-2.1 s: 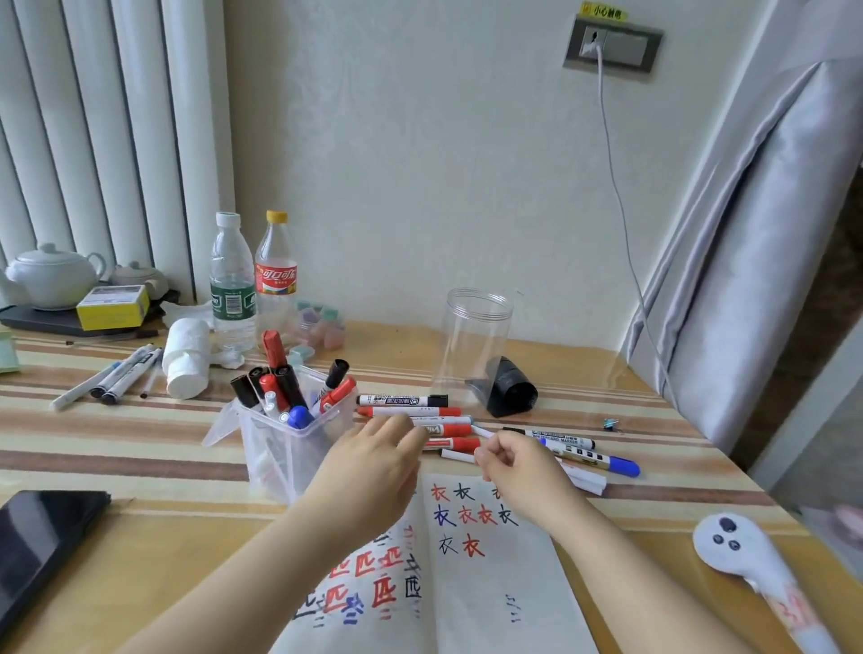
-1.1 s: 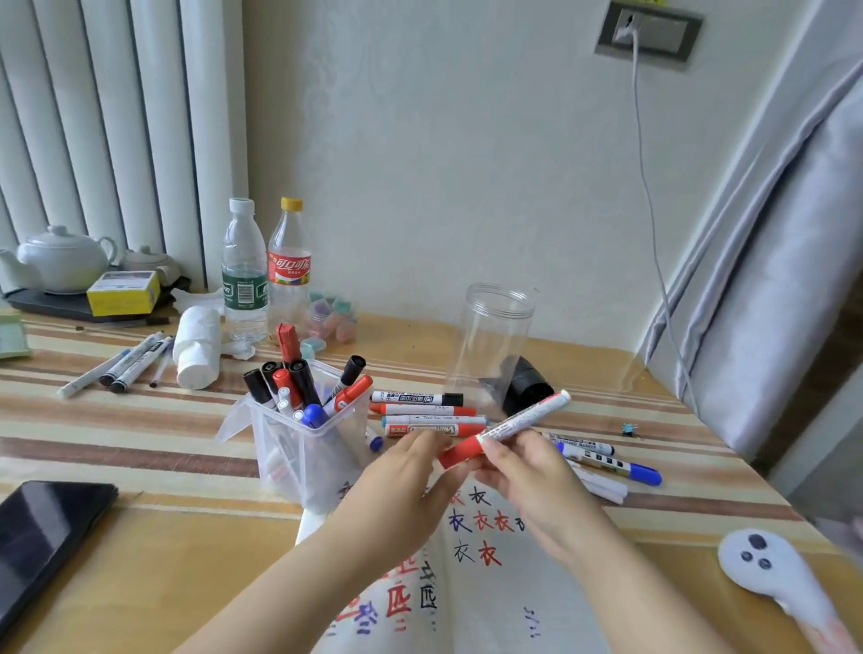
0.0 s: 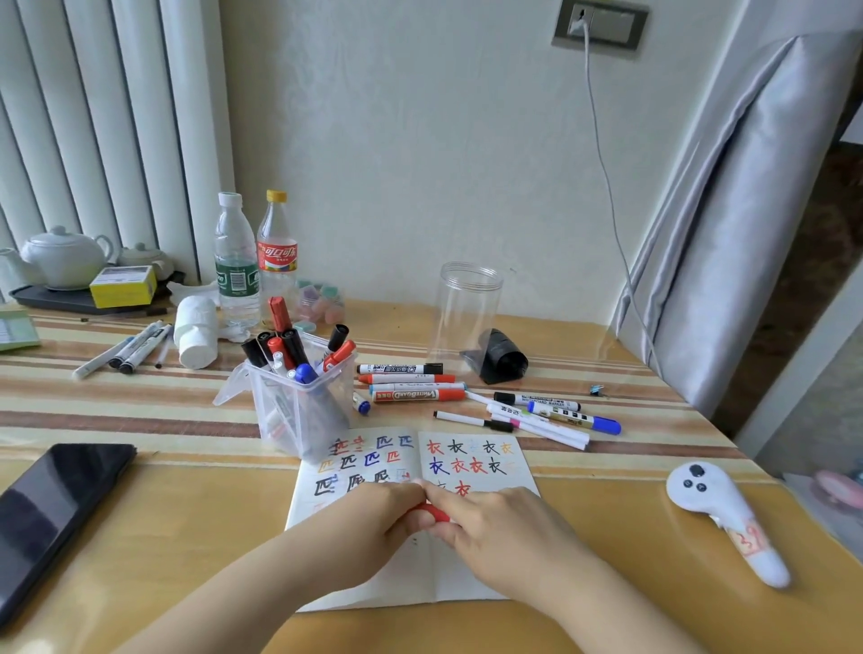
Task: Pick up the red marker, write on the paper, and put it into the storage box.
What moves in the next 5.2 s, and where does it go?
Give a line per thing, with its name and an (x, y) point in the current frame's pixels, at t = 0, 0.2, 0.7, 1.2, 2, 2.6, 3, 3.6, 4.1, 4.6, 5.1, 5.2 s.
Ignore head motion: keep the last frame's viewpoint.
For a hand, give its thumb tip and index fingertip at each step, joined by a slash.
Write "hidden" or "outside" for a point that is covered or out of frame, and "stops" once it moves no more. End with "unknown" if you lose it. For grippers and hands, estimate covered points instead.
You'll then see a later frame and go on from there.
red marker: (445, 516) (460, 503) (540, 465) (538, 460) (536, 474) (539, 475) (544, 474) (558, 476) (538, 426) (493, 434) (458, 440) (445, 443)
red marker cap: (429, 512) (432, 497) (418, 454) (418, 466) (418, 471) (417, 470) (417, 470) (417, 470) (430, 446) (427, 458) (405, 469) (394, 468)
left hand: (439, 502)/(434, 511) (432, 486)/(415, 501) (432, 454)/(437, 434) (425, 484)/(426, 465) (423, 485)/(426, 469) (422, 484)/(425, 467) (422, 484)/(425, 468) (425, 483)/(428, 468) (448, 455)/(454, 441) (444, 458)/(446, 440) (423, 465)/(422, 468) (411, 464)/(410, 462)
right hand: (424, 512)/(404, 458) (430, 510)/(431, 431) (521, 435)/(499, 427) (500, 437)/(488, 458) (489, 470)/(511, 486) (494, 470)/(514, 486) (502, 469)/(522, 483) (510, 467)/(531, 485) (474, 413)/(499, 436) (474, 398)/(476, 435) (438, 413)/(455, 449) (431, 412)/(438, 445)

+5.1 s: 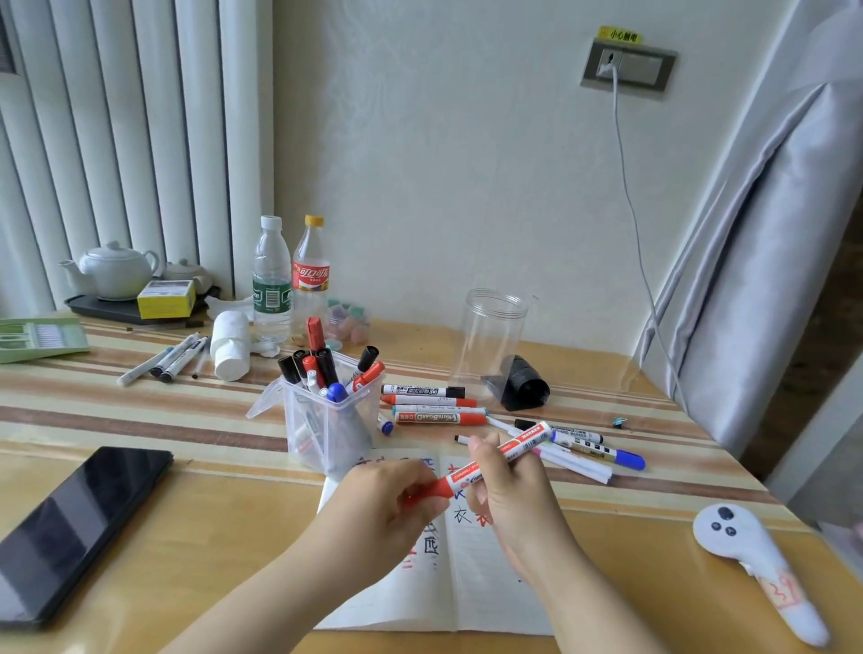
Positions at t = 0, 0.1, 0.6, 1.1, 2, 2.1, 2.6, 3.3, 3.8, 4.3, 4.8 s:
red marker: (483, 467) (470, 468) (406, 335) (353, 380) (344, 377) stops
red marker cap: (430, 492) (420, 491) (366, 355) hidden hidden hidden hidden hidden hidden hidden hidden
red marker: (440, 418) (440, 418) (440, 418) (440, 418) (440, 418) (437, 415) (440, 397) (554, 491) (562, 482) (580, 493) (574, 501)
red marker cap: (472, 419) (472, 419) (472, 419) (472, 419) (472, 419) (466, 416) hidden hidden (458, 494) stops
left hand: (449, 489)/(447, 492) (437, 488)/(435, 486) (332, 397)/(331, 380) (342, 395)/(346, 392) (439, 455)/(443, 452) (437, 456)/(442, 450) (433, 450)/(439, 442) (508, 506)/(506, 520) (473, 491)/(459, 505) (478, 498)/(467, 479) (463, 502)/(454, 500)
right hand: (464, 438)/(480, 476) (457, 437)/(463, 470) (454, 301)/(447, 311) (354, 359)/(350, 348) (474, 419)/(468, 411) (460, 414)/(457, 408) (455, 404)/(459, 399) (477, 485)/(502, 501) (501, 470)/(517, 492) (525, 493)/(544, 503) (526, 495)/(552, 513)

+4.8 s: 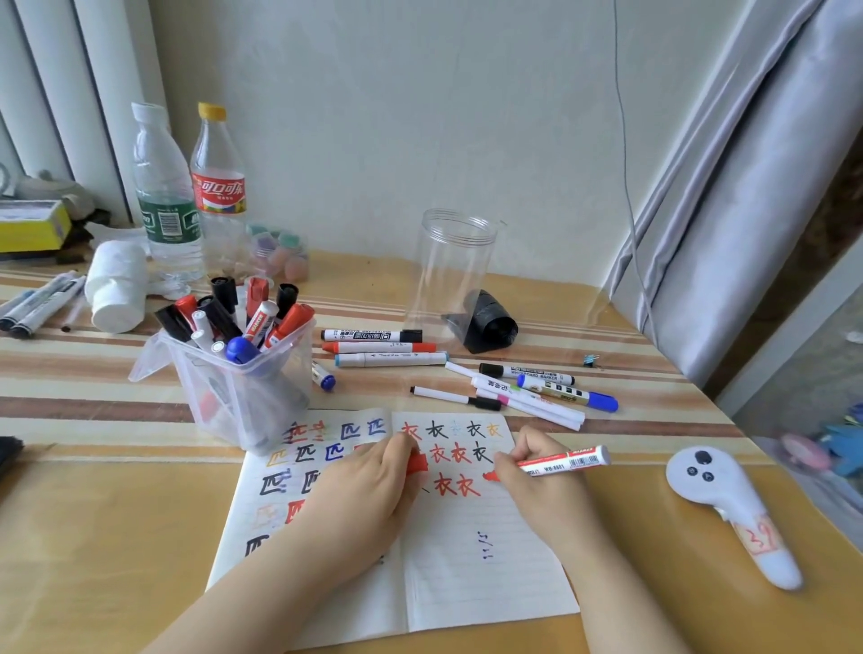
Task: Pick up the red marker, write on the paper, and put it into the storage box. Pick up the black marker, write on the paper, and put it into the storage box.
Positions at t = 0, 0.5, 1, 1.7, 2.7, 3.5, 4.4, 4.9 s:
red marker: (550, 464) (557, 467) (554, 467) (561, 467) (511, 420) (380, 386) (259, 301) (256, 332)
red marker cap: (417, 464) (415, 462) (415, 462) (413, 459) (409, 458) (305, 429) hidden hidden
left hand: (419, 473)/(408, 469) (419, 473)/(407, 472) (418, 472)/(406, 472) (422, 473)/(413, 463) (425, 461)/(433, 457) (326, 425)/(325, 443) (249, 415)/(250, 407) (373, 404)/(377, 390)
right hand: (494, 454)/(523, 475) (502, 457)/(530, 478) (499, 467)/(525, 483) (507, 469)/(533, 483) (432, 430)/(461, 455) (329, 372)/(352, 422) (261, 265)/(278, 271) (345, 330)/(340, 314)

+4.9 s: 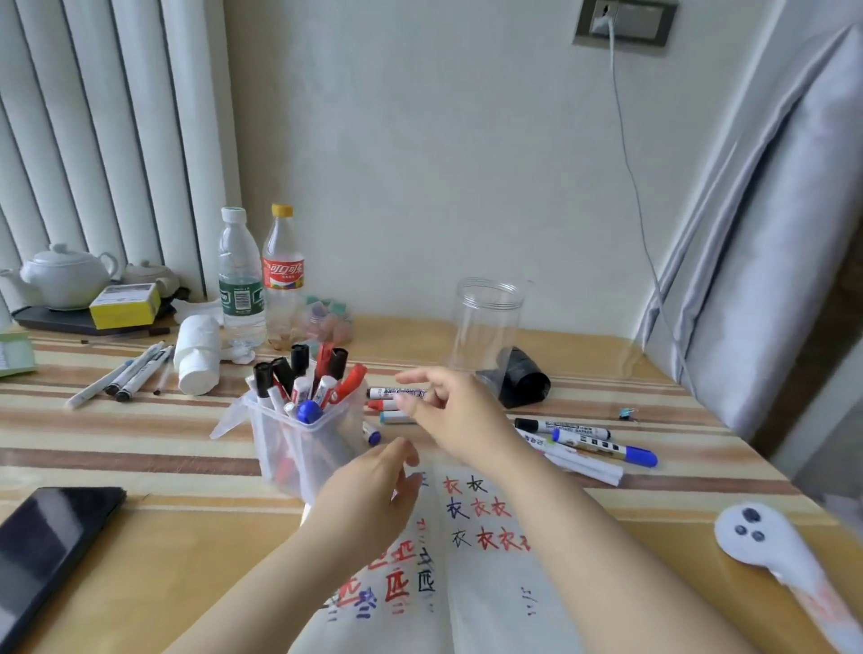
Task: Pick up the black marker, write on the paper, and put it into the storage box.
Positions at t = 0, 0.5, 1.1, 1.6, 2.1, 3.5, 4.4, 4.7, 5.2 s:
thin white-bodied black marker: hidden (485, 453) (535, 499) (568, 524) (548, 494) (529, 456) (526, 458) (527, 451) (482, 451)
black marker cap: hidden hidden hidden (518, 548) (492, 520) hidden hidden hidden (443, 480)
left hand: (421, 459)/(423, 446) (440, 456)/(442, 447) (490, 510)/(486, 517) (519, 541)/(514, 563) (509, 514)/(509, 543) (498, 495)/(525, 493) (480, 478)/(513, 483) (489, 478)/(520, 485) (444, 471)/(461, 496)
right hand: (395, 393)/(391, 379) (504, 448)/(505, 449) (485, 510)/(497, 518) (508, 524)/(547, 554) (492, 506)/(512, 519) (511, 464)/(479, 479) (495, 469)/(457, 466) (496, 462)/(465, 478) (477, 474)/(477, 507)

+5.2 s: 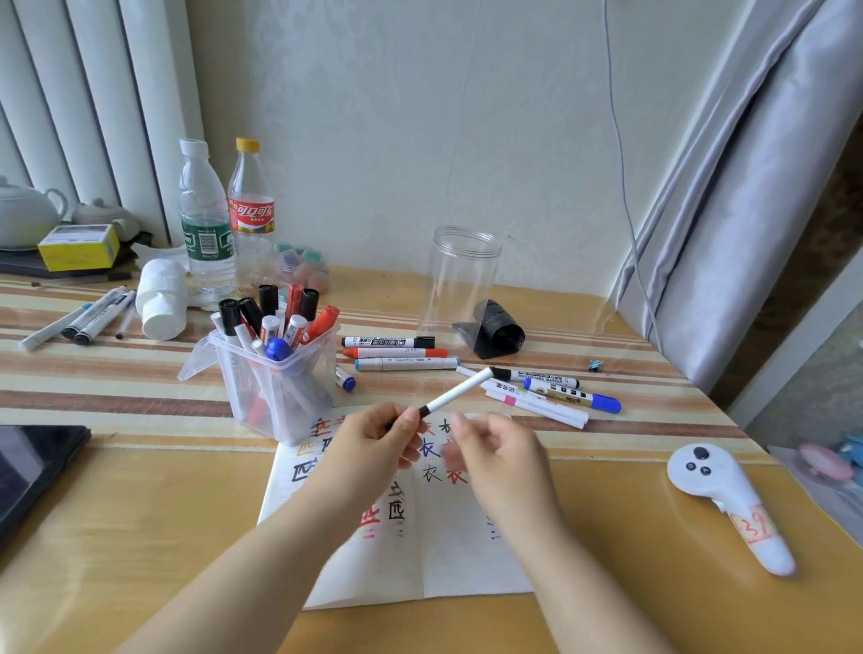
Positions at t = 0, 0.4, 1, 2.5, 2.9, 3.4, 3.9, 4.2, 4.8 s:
thin white-bodied black marker: (453, 394) (422, 444) (491, 433) (549, 466) (552, 467) (558, 466) (569, 466) (557, 424) (490, 431)
black marker cap: (413, 417) (398, 440) (378, 437) (434, 448) (434, 448) (433, 449) (434, 449) (437, 436) (405, 455)
left hand: (414, 409)/(430, 432) (412, 433)/(421, 460) (390, 427)/(394, 441) (442, 452)/(446, 436) (440, 452)/(446, 438) (442, 451)/(445, 437) (441, 453)/(444, 439) (439, 434)/(449, 427) (408, 458)/(425, 455)
right hand: (446, 411)/(445, 442) (418, 447)/(423, 453) (493, 437)/(482, 414) (519, 451)/(547, 473) (522, 457)/(550, 474) (531, 456)/(559, 473) (540, 456)/(566, 471) (514, 412)/(535, 431) (472, 406)/(495, 440)

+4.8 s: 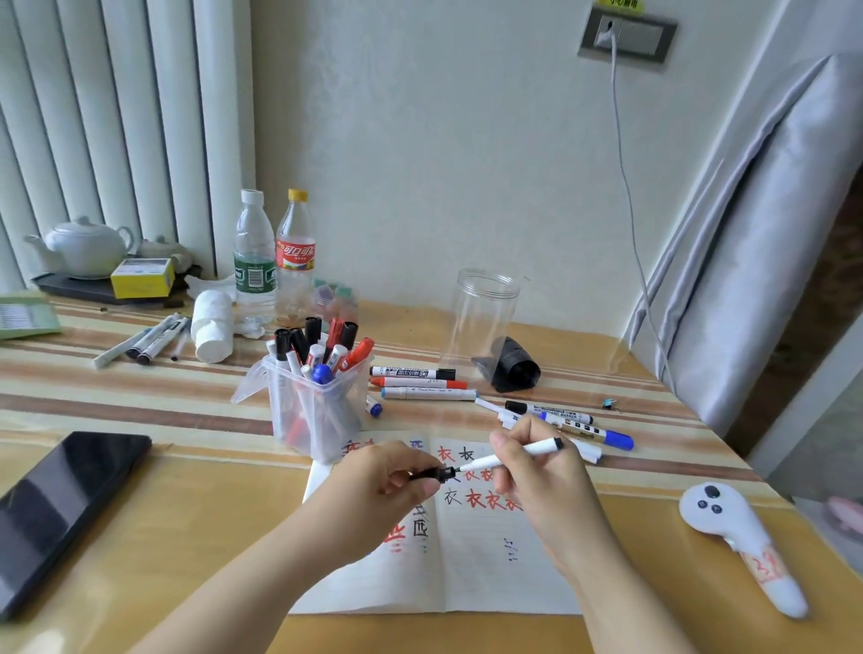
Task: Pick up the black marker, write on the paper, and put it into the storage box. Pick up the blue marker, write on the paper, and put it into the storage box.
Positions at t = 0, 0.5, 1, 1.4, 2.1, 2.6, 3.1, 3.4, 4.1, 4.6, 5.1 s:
thin white-bodied black marker: (510, 454) (474, 456) (416, 433) (290, 335) (277, 337) hidden hidden hidden hidden hidden hidden
black marker cap: (433, 473) (416, 472) (363, 448) (240, 317) hidden hidden hidden hidden hidden hidden hidden
blue marker: (371, 405) (371, 405) (371, 405) (371, 405) (371, 405) (377, 401) (383, 398) (386, 396) (464, 436) (442, 507) (433, 518)
left hand: (435, 477)/(451, 474) (423, 469)/(436, 468) (376, 455)/(379, 445) (251, 323)/(254, 309) (290, 329)/(294, 331) (414, 403)/(417, 396) (389, 441)/(403, 421) (388, 438)/(394, 428) (430, 438)/(431, 409) (441, 506)/(428, 504) (436, 516)/(419, 531)
right hand: (493, 432)/(514, 462) (449, 433)/(481, 467) (404, 415)/(412, 436) (398, 340)/(396, 347) (403, 367)/(396, 377) (426, 411)/(416, 409) (370, 388)/(376, 397) (375, 380)/(380, 388) (461, 446)/(457, 467) (431, 507)/(443, 497) (415, 523)/(407, 465)

